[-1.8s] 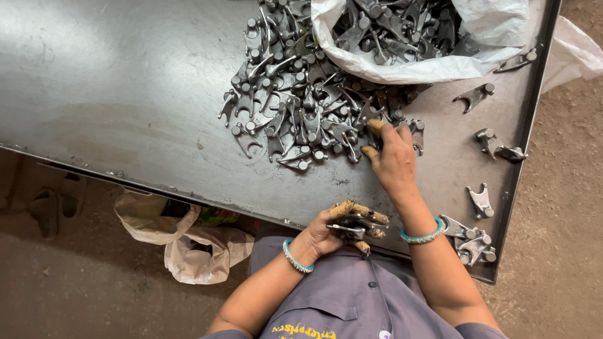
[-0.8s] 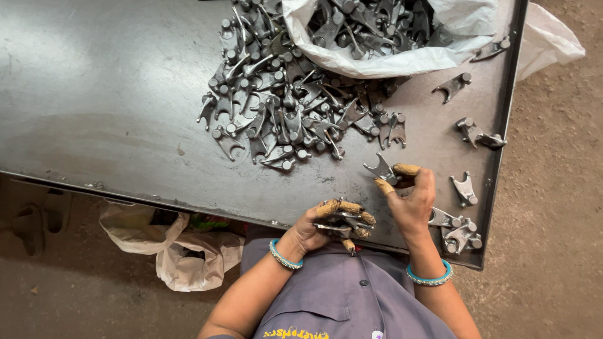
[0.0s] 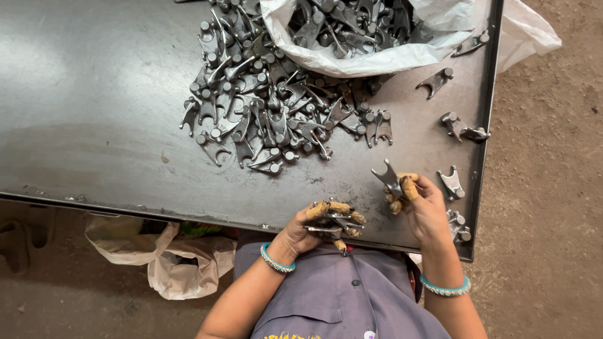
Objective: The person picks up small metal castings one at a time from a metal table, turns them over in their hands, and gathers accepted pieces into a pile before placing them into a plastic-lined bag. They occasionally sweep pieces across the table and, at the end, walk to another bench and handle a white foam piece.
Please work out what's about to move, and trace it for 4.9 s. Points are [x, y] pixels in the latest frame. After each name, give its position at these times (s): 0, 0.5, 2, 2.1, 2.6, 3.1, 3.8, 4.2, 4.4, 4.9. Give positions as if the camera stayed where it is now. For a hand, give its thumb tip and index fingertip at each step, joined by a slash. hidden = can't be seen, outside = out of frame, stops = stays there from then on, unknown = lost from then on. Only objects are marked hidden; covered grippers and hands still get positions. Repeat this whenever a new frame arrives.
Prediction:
bunch of metal fork castings: [332, 224] [334, 226] [355, 106] [360, 26] hidden hidden hidden hidden hidden hidden
metal fork casting: [390, 180] [400, 237] stops
metal fork casting: hidden hidden [380, 170] [383, 168] [343, 186] [178, 248] hidden hidden hidden hidden
metal fork casting: [370, 128] [370, 128] [370, 128] [370, 128] [370, 128] [368, 142] [364, 160] [353, 203] [352, 201] [368, 198]
metal fork casting: [383, 127] [383, 127] [383, 127] [383, 127] [383, 127] [378, 139] [371, 157] [375, 177] stops
left hand: [319, 208]/[346, 208] [322, 206]/[350, 207] [332, 71]/[366, 78] [312, 12]/outside [338, 177]/[338, 170] [171, 242]/[168, 236] [136, 296]/[135, 307] [56, 233]/[40, 234] [202, 183]/[197, 166] [350, 197]/[353, 191]
right hand: [409, 181]/[400, 177] [374, 174]/[381, 158] [383, 181]/[401, 163] [385, 182]/[405, 163] [354, 198]/[364, 172] [358, 138]/[370, 108] [354, 170]/[362, 147] [354, 214]/[352, 198] [365, 209]/[355, 195] [388, 194]/[385, 173]

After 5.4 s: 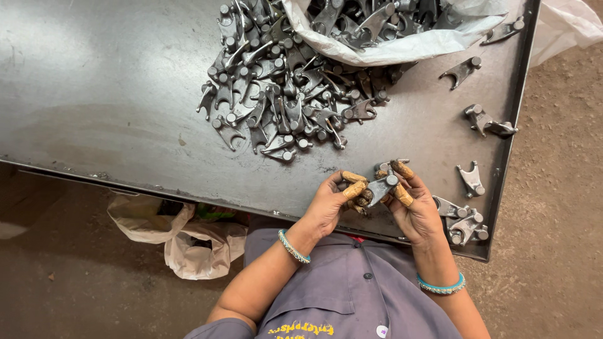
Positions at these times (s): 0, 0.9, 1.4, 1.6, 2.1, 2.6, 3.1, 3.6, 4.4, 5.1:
metal fork casting: [380, 189] [376, 184] [381, 185] [383, 184] [340, 191] [325, 191] [336, 179] [336, 183] hidden hidden
metal fork casting: [388, 169] [388, 169] [388, 169] [388, 169] [388, 169] [393, 171] [389, 182] [374, 176] hidden hidden
handful of metal fork castings: hidden hidden hidden hidden hidden hidden hidden hidden [254, 169] [329, 181]
left hand: [360, 187]/[359, 179] [354, 178]/[355, 181] [352, 168]/[366, 168] [354, 169]/[366, 168] [329, 162]/[355, 170] [326, 167]/[339, 165] [359, 180]/[357, 170] [350, 174]/[353, 173] [268, 172]/[254, 148] [338, 184]/[337, 162]
right hand: [400, 188]/[396, 166] [403, 180]/[388, 188] [372, 197]/[401, 183] [373, 196]/[404, 181] [381, 190]/[404, 170] [391, 181]/[401, 160] [410, 185]/[414, 162] [393, 180]/[383, 174] [290, 156]/[274, 136] [374, 184]/[371, 167]

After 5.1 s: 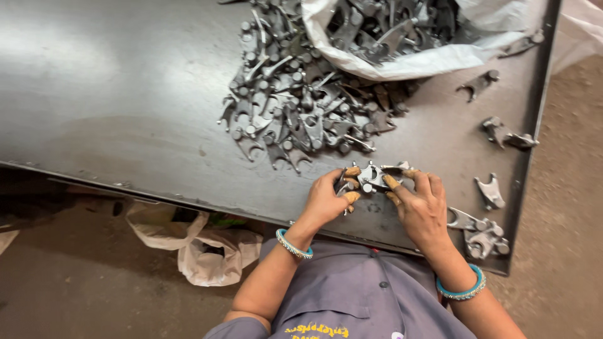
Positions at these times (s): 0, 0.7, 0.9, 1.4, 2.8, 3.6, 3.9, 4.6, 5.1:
handful of metal fork castings: [345, 191] [334, 193] [345, 200] [359, 212] [346, 209] [346, 213] [362, 212] [354, 206] [323, 195]
metal fork casting: [380, 181] [395, 191] [414, 190] [403, 193] hidden hidden hidden hidden hidden
metal fork casting: [397, 169] [397, 169] [397, 169] [397, 169] [398, 170] [419, 179] [422, 174] [376, 194] hidden
metal fork casting: [367, 176] [382, 180] [382, 180] [382, 180] [382, 180] [382, 180] [382, 180] [386, 187] [389, 191]
left hand: [354, 195]/[353, 172] [341, 192]/[345, 176] [350, 194]/[360, 180] [370, 197]/[381, 191] [339, 176]/[365, 185] [352, 197]/[361, 189] [371, 197]/[380, 187] [347, 177]/[367, 182] [314, 174]/[329, 173]
right hand: [390, 196]/[387, 178] [389, 201]/[411, 187] [435, 198]/[426, 196] [428, 194]/[415, 195] [401, 183]/[411, 157] [438, 187]/[433, 171] [444, 178]/[435, 182] [392, 194]/[391, 180] [388, 196]/[393, 177]

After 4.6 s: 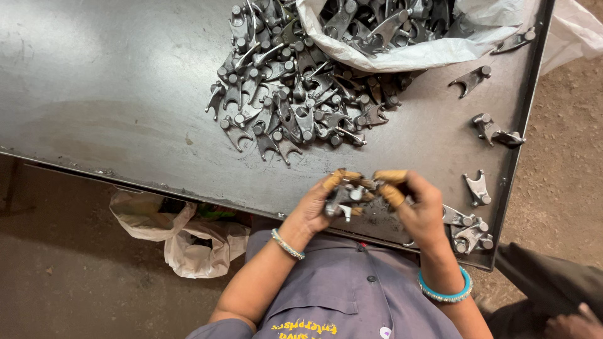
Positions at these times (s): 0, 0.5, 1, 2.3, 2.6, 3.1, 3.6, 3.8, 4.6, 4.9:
handful of metal fork castings: [343, 200] [312, 188] [328, 195] [317, 191] [322, 191] [322, 192] [330, 194] [334, 196] [341, 188] [335, 187]
metal fork casting: [375, 178] [377, 183] [394, 190] hidden hidden hidden hidden hidden hidden hidden
metal fork casting: hidden hidden hidden [365, 166] [378, 175] [388, 179] [392, 181] [388, 181] hidden hidden
metal fork casting: hidden hidden hidden hidden hidden [422, 142] [422, 142] [422, 142] [421, 144] [402, 151]
left hand: [336, 170]/[357, 176] [304, 166]/[319, 166] [325, 174]/[344, 171] [309, 171]/[326, 164] [315, 172]/[333, 166] [316, 173]/[334, 167] [326, 177]/[342, 171] [333, 179]/[348, 172] [328, 166]/[354, 161] [321, 165]/[348, 159]
right hand: [381, 188]/[380, 174] [377, 190]/[383, 171] [412, 187]/[408, 166] [371, 173]/[385, 161] [372, 186]/[396, 167] [393, 192]/[405, 171] [408, 191]/[393, 175] [405, 188]/[391, 173] [403, 150]/[467, 102] [382, 156]/[418, 113]

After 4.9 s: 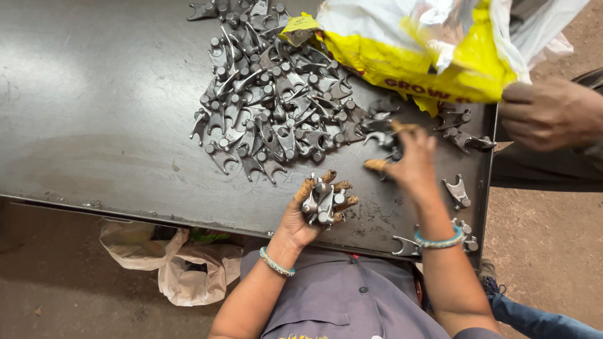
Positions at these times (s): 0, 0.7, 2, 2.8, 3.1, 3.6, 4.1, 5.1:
handful of metal fork castings: [322, 202] [314, 207] [319, 210] [330, 218] [326, 218] [327, 216] [333, 211] [204, 194]
metal fork casting: hidden hidden [382, 191] [358, 206] hidden hidden hidden hidden
metal fork casting: hidden hidden [372, 154] [372, 154] [370, 154] [381, 186] [368, 197] hidden
left hand: [307, 182]/[333, 174] [292, 191]/[319, 179] [302, 191]/[329, 183] [323, 192]/[348, 187] [314, 193]/[342, 186] [316, 190]/[344, 184] [319, 191]/[345, 186] [174, 191]/[185, 171]
right hand: [365, 169]/[396, 125] [363, 111]/[366, 86] [394, 194]/[388, 171] [354, 208]/[363, 189] [368, 161]/[389, 133] [393, 193]/[388, 182] [382, 199]/[377, 189] [203, 228]/[185, 172]

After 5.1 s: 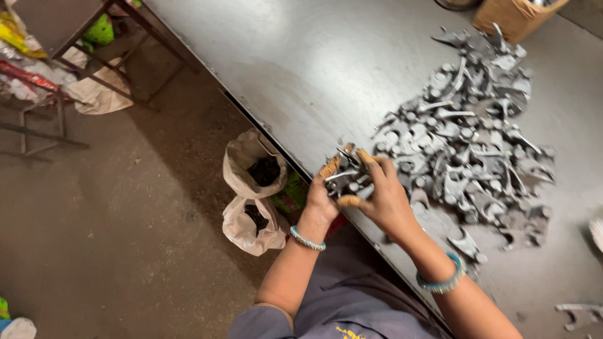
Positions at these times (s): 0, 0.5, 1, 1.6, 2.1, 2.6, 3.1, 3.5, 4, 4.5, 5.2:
handful of metal fork castings: [346, 175] [312, 112] [310, 119] [306, 128] [306, 128] [306, 128] [306, 128] [306, 128] [298, 110] [303, 108] [300, 104]
metal fork casting: [399, 235] [399, 235] [399, 235] [399, 235] [399, 235] [399, 235] [399, 235] [399, 235] [395, 235] [346, 206] hidden
left hand: [333, 158]/[346, 148] [312, 93]/[301, 83] [293, 113]/[272, 92] [235, 188]/[230, 184] [259, 201]/[250, 194] [261, 198]/[257, 194] [297, 177]/[279, 160] [339, 161]/[307, 106] [332, 118]/[298, 83] [359, 126]/[340, 76] [391, 177]/[382, 113]
right hand: [341, 202]/[362, 151] [306, 135]/[317, 100] [317, 148]/[315, 99] [334, 163]/[327, 139] [361, 155]/[367, 141] [340, 188]/[335, 169] [400, 250]/[401, 226] [406, 265]/[417, 237] [402, 246]/[396, 226] [351, 214]/[349, 194] [436, 44]/[452, 24]

